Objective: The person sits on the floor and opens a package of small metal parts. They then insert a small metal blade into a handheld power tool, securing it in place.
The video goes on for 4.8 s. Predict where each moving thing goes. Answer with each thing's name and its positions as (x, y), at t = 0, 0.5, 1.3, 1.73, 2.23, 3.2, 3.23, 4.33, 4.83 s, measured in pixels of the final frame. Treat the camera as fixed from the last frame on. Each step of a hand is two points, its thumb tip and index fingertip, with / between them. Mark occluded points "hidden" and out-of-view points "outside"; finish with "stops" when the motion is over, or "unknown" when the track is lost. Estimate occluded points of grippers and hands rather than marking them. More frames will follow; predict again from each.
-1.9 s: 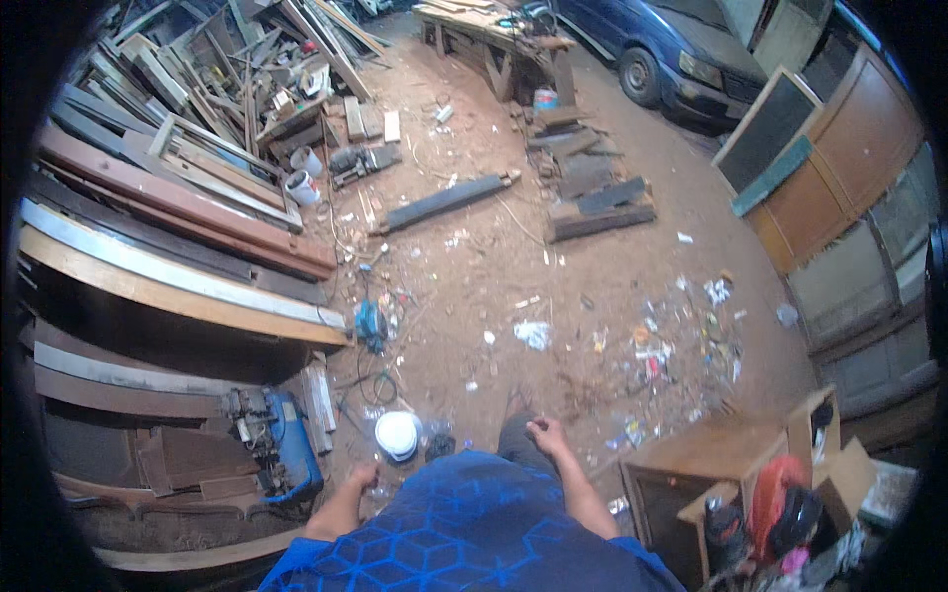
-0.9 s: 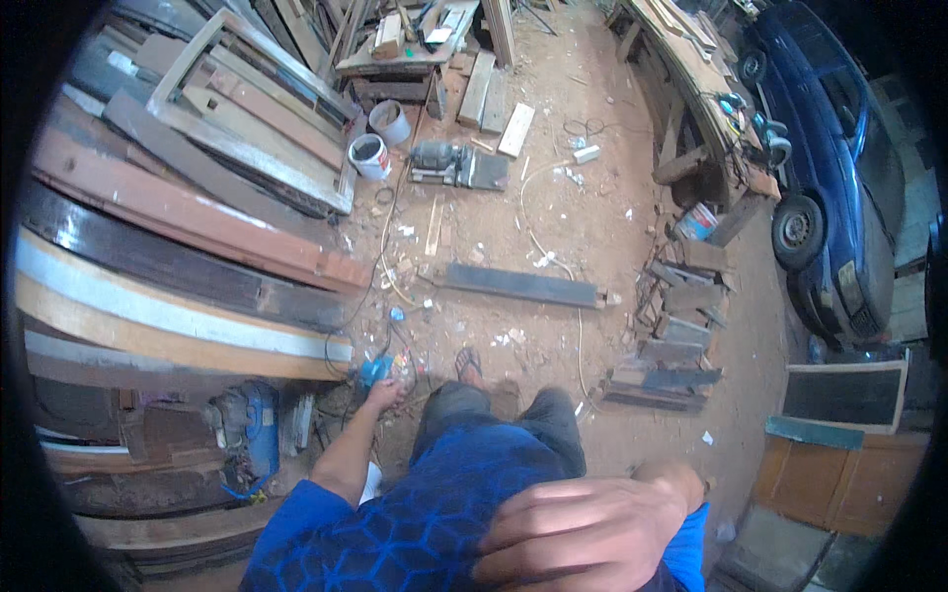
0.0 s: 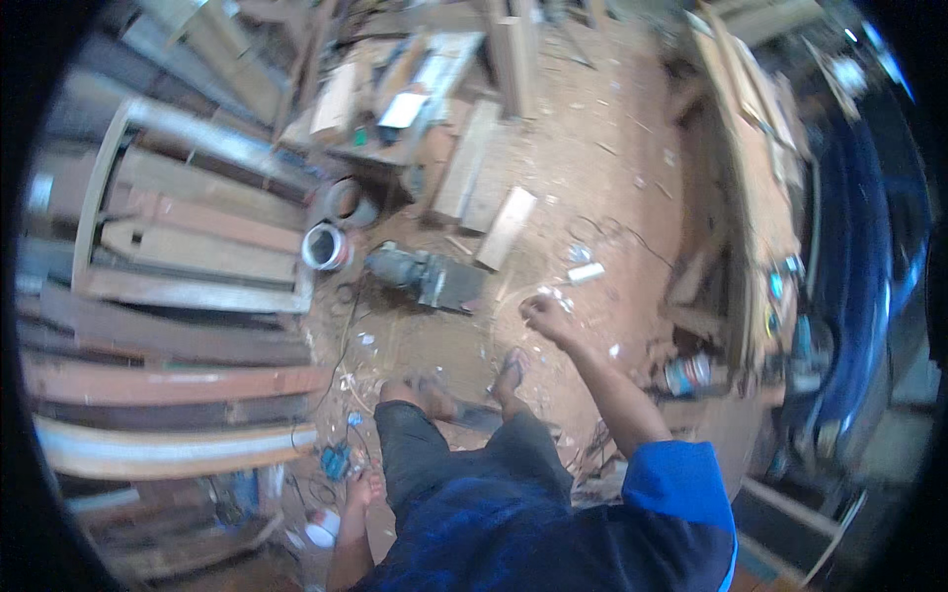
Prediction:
blue and white blister package: (401, 110) (395, 108) (315, 314) (320, 408) (307, 321) (325, 310) (328, 311) (447, 307) (440, 288)
large metal scissors: hidden hidden (366, 75) (374, 72) (380, 70) (462, 30) (473, 47) (565, 121) (500, 71)
metal T-handle wrench: hidden hidden (392, 60) (395, 61) (380, 118) (432, 62) (439, 75) (526, 104) (469, 69)
narrow wooden stick: (397, 67) (397, 67) (397, 67) (397, 67) (397, 67) (400, 68) (407, 77) (495, 80) (454, 54)
left hand: (370, 468)/(373, 472) (365, 358)/(365, 363) (327, 332)/(325, 325) (330, 422)/(325, 417) (317, 340)/(313, 334) (333, 327)/(331, 320) (336, 326)/(334, 319) (456, 320)/(460, 309) (455, 301)/(462, 287)
right hand: (520, 310)/(522, 311) (414, 122)/(420, 126) (366, 91)/(372, 84) (374, 87)/(383, 88) (374, 87)/(386, 89) (446, 51)/(454, 51) (459, 68)/(467, 68) (548, 119)/(547, 119) (480, 78)/(484, 78)

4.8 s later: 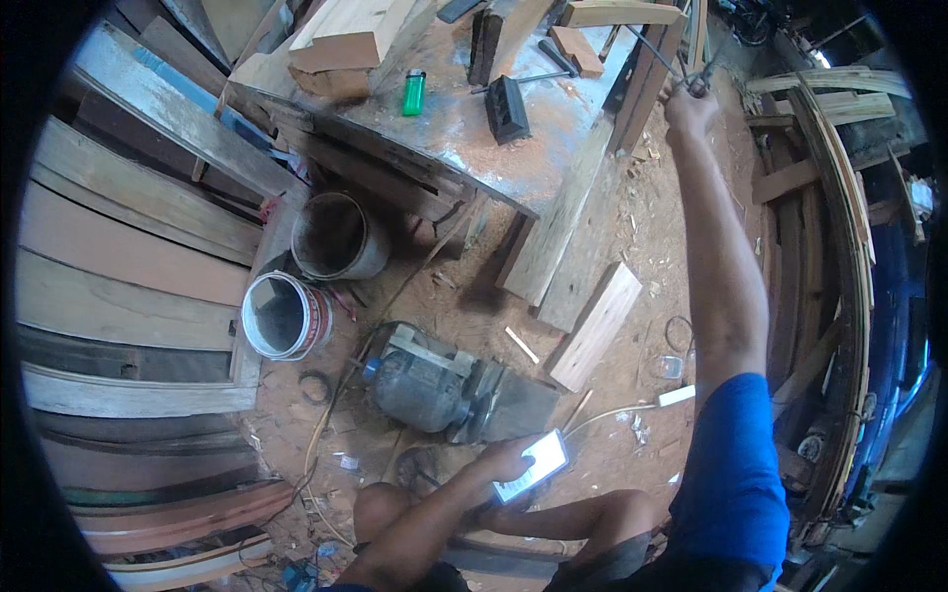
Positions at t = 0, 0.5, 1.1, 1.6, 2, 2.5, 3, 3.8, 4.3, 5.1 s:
blue and white blister package: (532, 465) (504, 503) (529, 511) (532, 519) (474, 483) (488, 439) (514, 455) (614, 415) (649, 418) (603, 409)
large metal scissors: (702, 78) (500, 11) (674, 222) (734, 373) (603, 397) (574, 366) (624, 408) hidden hidden (634, 419)
metal T-handle wrench: (653, 49) hidden hidden (694, 382) (578, 405) (574, 409) (578, 417) stops
narrow wooden stick: (622, 13) (600, 10) hidden hidden hidden hidden hidden hidden hidden hidden
teal electric hand planer: (302, 581) (302, 581) (302, 581) (302, 581) (302, 581) (302, 581) (302, 581) (302, 581) (297, 578) (279, 567)
left hand: (533, 460)/(542, 431) (532, 475)/(542, 450) (530, 507)/(529, 489) (538, 512)/(540, 489) (497, 480)/(501, 463) (517, 456)/(522, 440) (518, 472)/(530, 451) (433, 579)/(426, 568) (295, 565)/(292, 566) (265, 575)/(266, 572)
right hand: (664, 72)/(668, 75) (533, 38)/(535, 32) (574, 41)/(588, 42) (700, 387)/(701, 388) (585, 403)/(590, 403) (570, 390)/(577, 383) (613, 406)/(614, 401) (657, 416)/(658, 409) (684, 409)/(684, 405) (632, 409)/(633, 406)

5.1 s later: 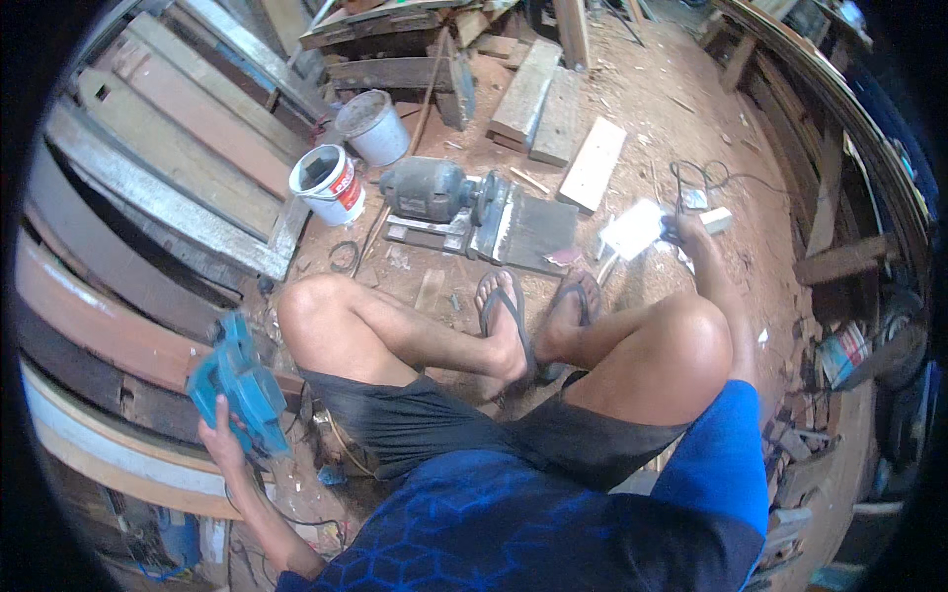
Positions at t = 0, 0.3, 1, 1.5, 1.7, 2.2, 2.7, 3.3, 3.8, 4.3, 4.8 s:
blue and white blister package: (634, 229) (611, 220) (611, 220) (611, 220) (619, 223) (606, 208) (640, 257) (608, 259) (572, 206) (581, 228) (582, 233)
large metal scissors: (671, 229) (749, 200) (643, 330) (681, 332) (672, 307) (641, 285) (687, 274) (669, 279) (606, 280) (591, 269) (589, 274)
teal electric hand planer: (240, 388) (282, 238) (602, 304) (648, 332) (642, 319) (621, 310) (640, 300) stops
left hand: (218, 396)/(223, 405) (244, 249)/(252, 258) (540, 269)/(560, 292) (588, 284)/(580, 281) (600, 226)/(596, 213) (591, 217)/(589, 207) (618, 284)/(632, 269) (599, 276)/(599, 273) (568, 226)/(568, 219) (575, 249)/(574, 246) (576, 247)/(574, 246)
right hand: (661, 216)/(664, 218) (725, 207)/(724, 214) (662, 297)/(627, 273) (668, 323)/(671, 335) (650, 312)/(661, 327) (630, 297)/(642, 309) (656, 270)/(662, 277) (633, 288)/(638, 290) (592, 298)/(584, 312) (578, 293)/(575, 307) (576, 289)/(578, 310)

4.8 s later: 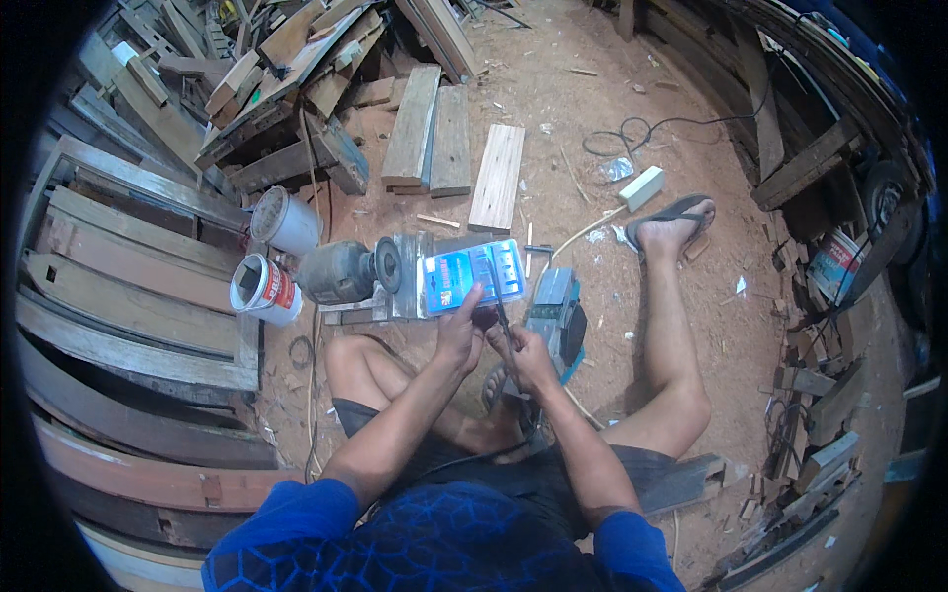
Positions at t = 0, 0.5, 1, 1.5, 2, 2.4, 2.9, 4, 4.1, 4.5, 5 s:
blue and white blister package: (472, 277) (472, 278) (468, 282) (460, 287) (453, 277) (461, 282) (454, 281) (436, 261) (397, 245) (383, 259) (386, 266)
large metal scissors: (501, 311) (503, 315) (497, 315) (488, 313) (475, 310) (485, 297) (479, 294) (465, 291) (467, 298) (460, 268) (465, 277)
small printed packaging strip: hidden hidden hidden hidden hidden hidden hidden hidden (477, 281) (464, 267) (447, 250)
left hand: (478, 289)/(480, 286) (481, 286)/(480, 280) (480, 290)/(480, 286) (472, 296)/(470, 291) (463, 285)/(462, 285) (471, 293)/(475, 296) (463, 294)/(467, 295) (443, 271)/(441, 267) (421, 257)/(419, 254) (403, 264)/(404, 261) (382, 266)/(399, 266)
right hand: (489, 334)/(504, 349) (489, 332)/(499, 344) (484, 322)/(491, 341) (480, 315)/(489, 348) (464, 311)/(475, 345) (473, 302)/(475, 337) (476, 289)/(460, 325) (459, 275)/(456, 282) (452, 283)/(462, 287) (434, 272)/(448, 286) (454, 293)/(471, 294)

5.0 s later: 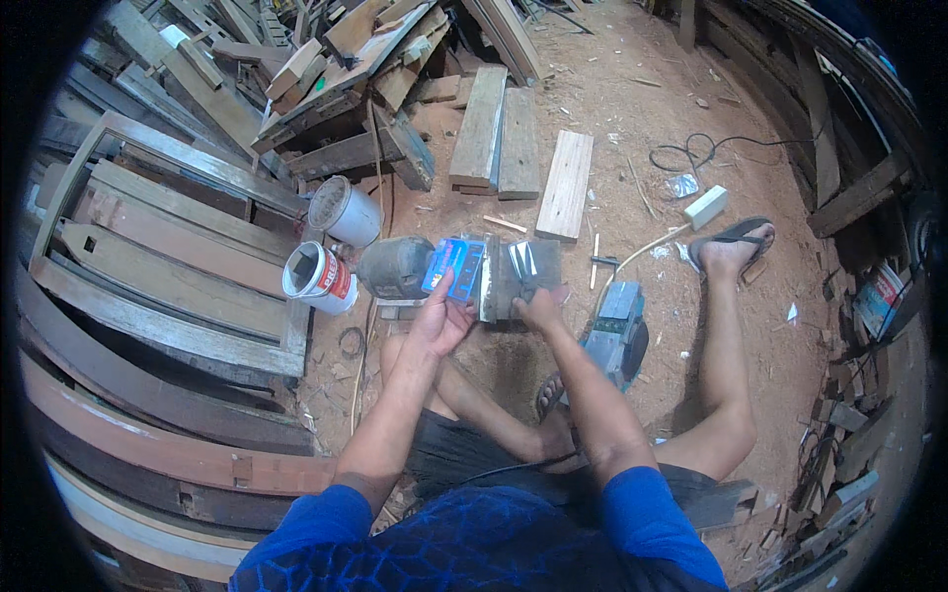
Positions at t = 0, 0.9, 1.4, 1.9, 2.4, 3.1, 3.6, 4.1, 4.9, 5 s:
blue and white blister package: (453, 269) (514, 286) (521, 289) (521, 299) (521, 317) (521, 314) (523, 314) (507, 320) (454, 230) (431, 234)
small packet of metal planer blades: hidden hidden hidden hidden hidden hidden hidden (524, 334) (573, 265) (552, 256)
left hand: (448, 268)/(464, 269) (508, 282)/(511, 270) (517, 287)/(524, 279) (517, 311)/(515, 283) (507, 315)/(511, 298) (508, 298)/(511, 298) (510, 304)/(513, 304) (506, 307)/(491, 292) (416, 199)/(423, 192) (402, 205)/(407, 201)
right hand: (513, 300)/(529, 301) (524, 277)/(522, 266) (529, 280)/(528, 271) (526, 302)/(529, 304) (528, 307)/(526, 308) (526, 302)/(523, 307) (533, 303)/(527, 304) (533, 311)/(529, 310) (576, 259)/(574, 262) (558, 247)/(556, 243)

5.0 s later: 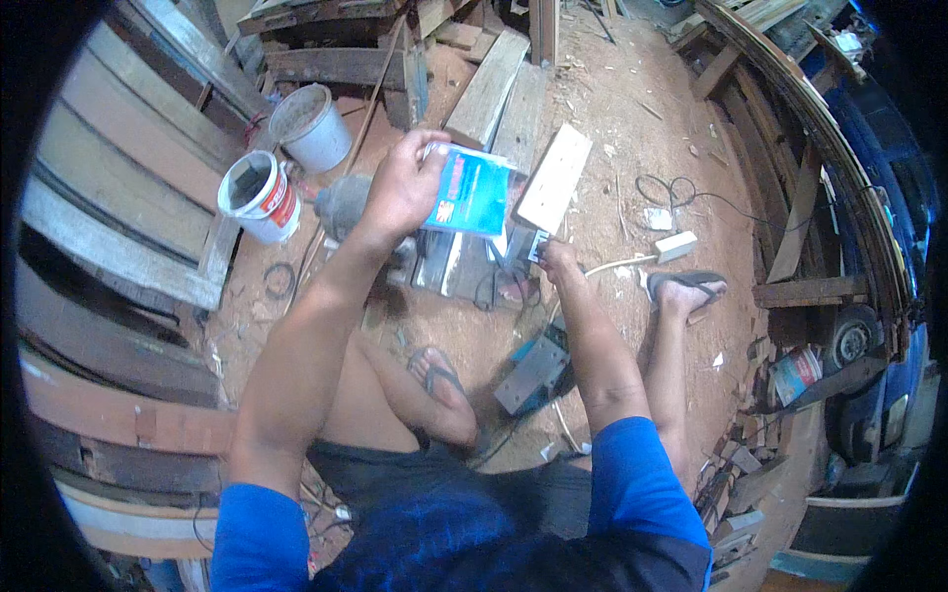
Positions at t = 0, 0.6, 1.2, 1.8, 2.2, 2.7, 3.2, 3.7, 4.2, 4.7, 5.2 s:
blue and white blister package: (470, 192) (485, 173) (442, 155) (446, 187) (454, 287) (461, 311) (454, 308) (347, 196) hidden hidden hidden
large metal scissors: (499, 277) (510, 278) (525, 189) (501, 164) stops
small packet of metal planer blades: (539, 247) (515, 245) (515, 245) (504, 249) (510, 239) (517, 244) (510, 243) (501, 286) (521, 260) (539, 279) (539, 284)
left hand: (452, 147)/(454, 143) (453, 136)/(460, 133) (418, 130)/(418, 120) (421, 161)/(427, 149) (488, 224)/(486, 211) (515, 243)/(513, 245) (507, 236)/(503, 246) (381, 140)/(358, 133) (506, 259)/(498, 248) (520, 283)/(521, 273) (523, 289)/(522, 271)
right hand: (548, 240)/(547, 235) (514, 268)/(533, 259) (521, 192)/(529, 193) (501, 240)/(508, 238) (519, 229)/(513, 223) (514, 248)/(523, 227) (503, 255)/(514, 227) (511, 284)/(507, 269) (524, 294)/(527, 270) (526, 316)/(544, 288) (534, 316)/(538, 286)

